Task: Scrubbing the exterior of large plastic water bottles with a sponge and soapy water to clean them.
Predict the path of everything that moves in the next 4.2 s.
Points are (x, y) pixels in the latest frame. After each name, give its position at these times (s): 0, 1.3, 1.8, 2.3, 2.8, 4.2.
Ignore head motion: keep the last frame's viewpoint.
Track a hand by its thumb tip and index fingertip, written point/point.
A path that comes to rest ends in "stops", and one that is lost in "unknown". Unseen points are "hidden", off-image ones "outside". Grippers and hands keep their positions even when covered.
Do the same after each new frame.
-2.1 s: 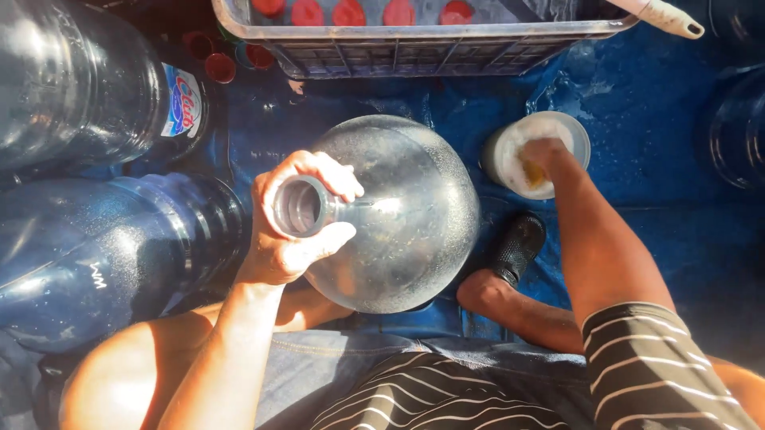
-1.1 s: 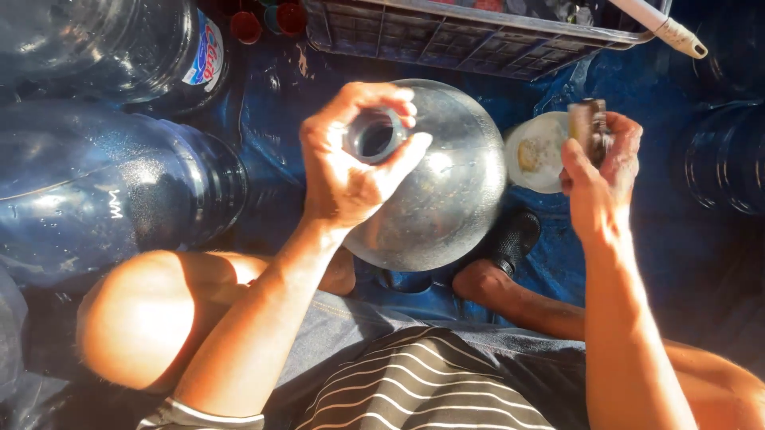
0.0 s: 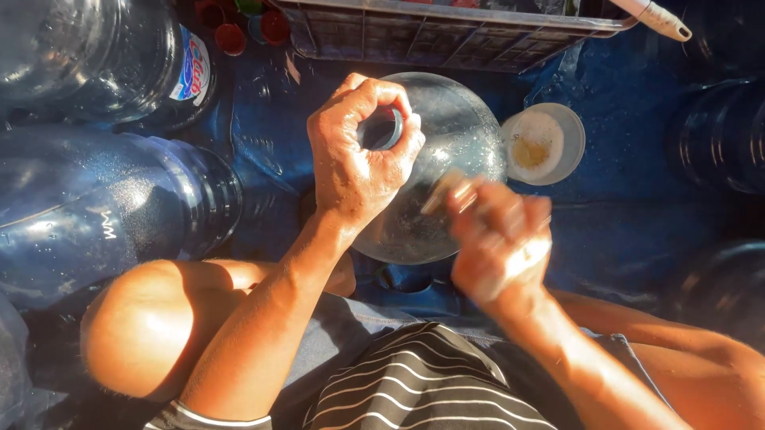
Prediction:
large clear plastic water bottle: (409, 165) (414, 157) (417, 163) (421, 163) (416, 172) (437, 170)
small brown scrub brush: (446, 196) (436, 243) (510, 201) (466, 228) (520, 186) (472, 139)
left hand: (415, 128)/(408, 121) (386, 107)/(383, 97) (387, 111)/(383, 103) (393, 106)/(389, 105) (404, 121)/(401, 120) (446, 124)/(440, 110)
right hand: (467, 207)/(456, 189) (459, 231)/(454, 227) (491, 230)/(503, 205) (485, 228)/(491, 203) (505, 216)/(514, 188) (469, 179)/(473, 128)

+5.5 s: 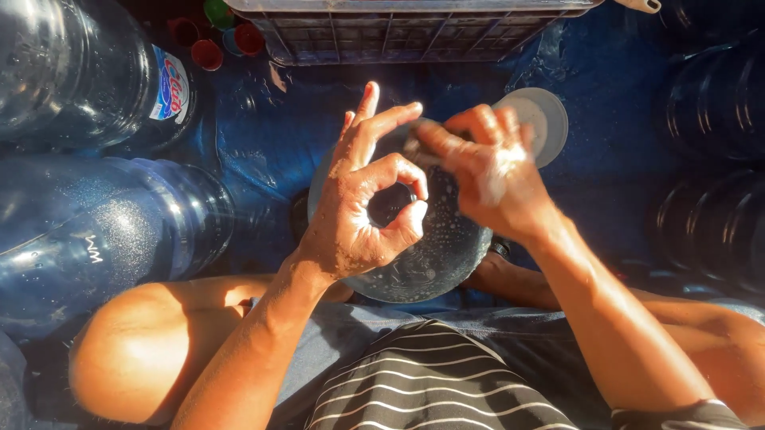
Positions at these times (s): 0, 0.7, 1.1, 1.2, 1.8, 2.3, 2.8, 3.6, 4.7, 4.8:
large clear plastic water bottle: (400, 210) (356, 183) (352, 178) (352, 173) (349, 178) (358, 182) (363, 189) (374, 196) (364, 176) (360, 179)
small brown scrub brush: (427, 145) (458, 185) (458, 179) (427, 214) (424, 203) (415, 196) (420, 200) (395, 109) (433, 235) (455, 201)
left hand: (416, 210)/(416, 199) (341, 128)/(312, 101) (325, 114)/(309, 100) (321, 111)/(306, 96) (322, 114)/(306, 96) (341, 148)/(332, 117) (359, 161)/(355, 133) (379, 189)/(372, 163) (331, 158)/(325, 133) (328, 159)/(322, 135)
right hand: (455, 162)/(423, 133) (453, 218)/(454, 183) (448, 216)/(451, 185) (436, 226)/(439, 204) (436, 231)/(438, 198) (435, 218)/(409, 188) (450, 224)/(421, 186) (417, 133)/(377, 106) (444, 240)/(443, 217) (451, 230)/(450, 200)

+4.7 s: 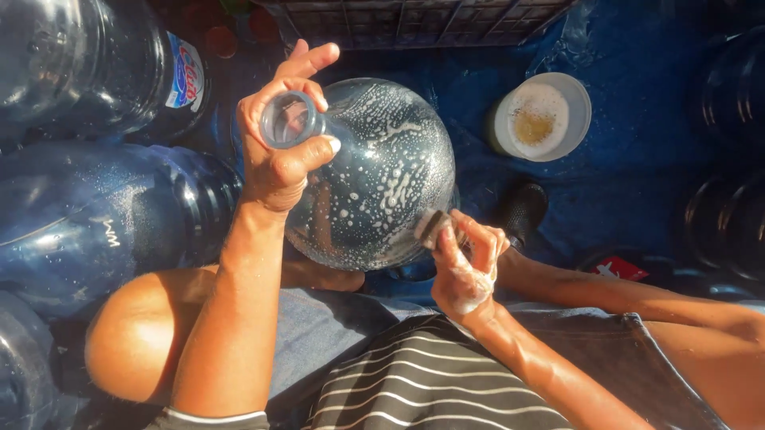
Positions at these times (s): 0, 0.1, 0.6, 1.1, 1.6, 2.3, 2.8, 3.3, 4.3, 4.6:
large clear plastic water bottle: (362, 171) (359, 174) (353, 175) (351, 173) (350, 181) (362, 182) (351, 173) (354, 173) (359, 177) (367, 186)
small brown scrub brush: (435, 231) (458, 196) (441, 193) (448, 219) (400, 155) (386, 134) (436, 203) (452, 189) (460, 185) (463, 175)
left hand: (330, 153)/(323, 128) (326, 154)/(320, 130) (319, 145)/(311, 121) (319, 143)/(311, 116) (335, 147)/(330, 125) (357, 162)/(350, 139) (326, 115)/(276, 89) (331, 116)/(296, 85) (331, 122)/(312, 92) (347, 138)/(328, 103)
right hand: (447, 236)/(445, 213) (455, 227)/(453, 195) (440, 227)/(443, 199) (439, 228)/(442, 213) (432, 198)/(390, 154) (423, 175)/(394, 117) (444, 223)/(440, 189) (446, 222)/(448, 193) (446, 218)/(452, 195) (452, 211)/(448, 184)

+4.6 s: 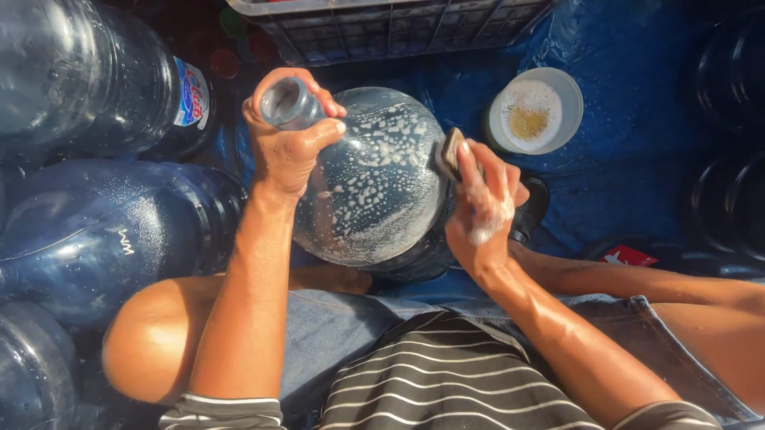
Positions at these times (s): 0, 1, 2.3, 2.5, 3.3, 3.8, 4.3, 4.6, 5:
large clear plastic water bottle: (359, 173) (354, 191) (366, 187) (366, 184) (344, 171) (349, 174) (359, 183) stops
small brown scrub brush: (451, 156) (408, 141) (406, 150) (390, 197) (418, 207) (437, 177) (398, 229) (387, 237) (397, 225)
left hand: (336, 128)/(315, 95) (363, 130)/(344, 117) (379, 128)/(350, 70) (366, 126)/(339, 70) (317, 104)/(281, 81) (327, 114)/(297, 92) (344, 124)/(315, 100) (345, 128)/(318, 105) (346, 131)/(319, 108)
right hand: (444, 194)/(435, 165) (428, 174)/(389, 139) (417, 180)/(370, 159) (435, 197)/(375, 190) (429, 221)/(422, 191) (435, 216)/(434, 186) (441, 226)/(400, 200) (428, 244)/(377, 222) (440, 227)/(398, 201)

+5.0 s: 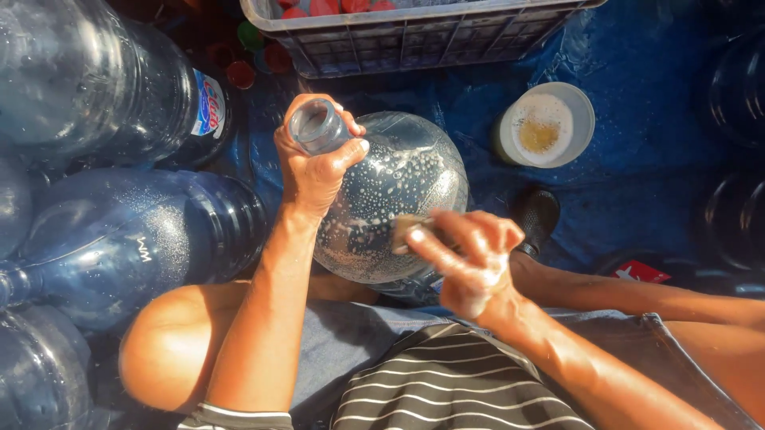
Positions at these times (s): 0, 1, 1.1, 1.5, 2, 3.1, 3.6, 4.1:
large clear plastic water bottle: (379, 193) (386, 196) (386, 198) (385, 197) (391, 204) (386, 199) (387, 187) (380, 181)
small brown scrub brush: (416, 234) (425, 234) (458, 177) (442, 158) (390, 160) (455, 180) (457, 203) (535, 134)
left hand: (366, 141)/(340, 118) (373, 155)/(349, 127) (375, 162)/(353, 132) (376, 165)/(354, 135) (381, 186)/(375, 139) (363, 177)/(358, 94) (351, 165)/(348, 81) (349, 136)/(302, 74)
right hand: (458, 237)/(418, 211) (470, 232)/(427, 203) (478, 216)/(439, 183) (463, 205)/(416, 166) (412, 188)/(400, 141) (469, 231)/(439, 186) (466, 224)/(459, 194) (526, 134)/(539, 133)

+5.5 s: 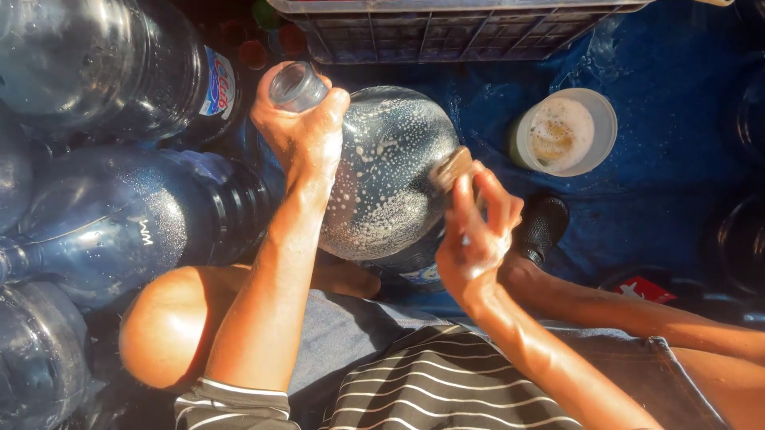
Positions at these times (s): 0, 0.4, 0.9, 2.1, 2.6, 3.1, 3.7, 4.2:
large clear plastic water bottle: (372, 171) (373, 168) (376, 175) (399, 192) (406, 199) (395, 197) (390, 198) (389, 186)
small brown scrub brush: (452, 172) (455, 178) (412, 220) (460, 144) (437, 114) (418, 168) (406, 195) (482, 181)
left hand: (333, 95)/(312, 74) (332, 93)/(315, 76) (342, 113)/(322, 78) (386, 117)/(362, 104) (404, 128)/(370, 66) (391, 131)/(355, 68) (385, 137)/(353, 70) (368, 117)/(323, 92)
right hand: (449, 213)/(443, 190) (444, 213)/(435, 198) (448, 230)/(433, 210) (475, 183)/(440, 146) (448, 142)/(421, 108) (449, 199)/(424, 148) (449, 222)/(410, 182) (472, 226)/(467, 191)

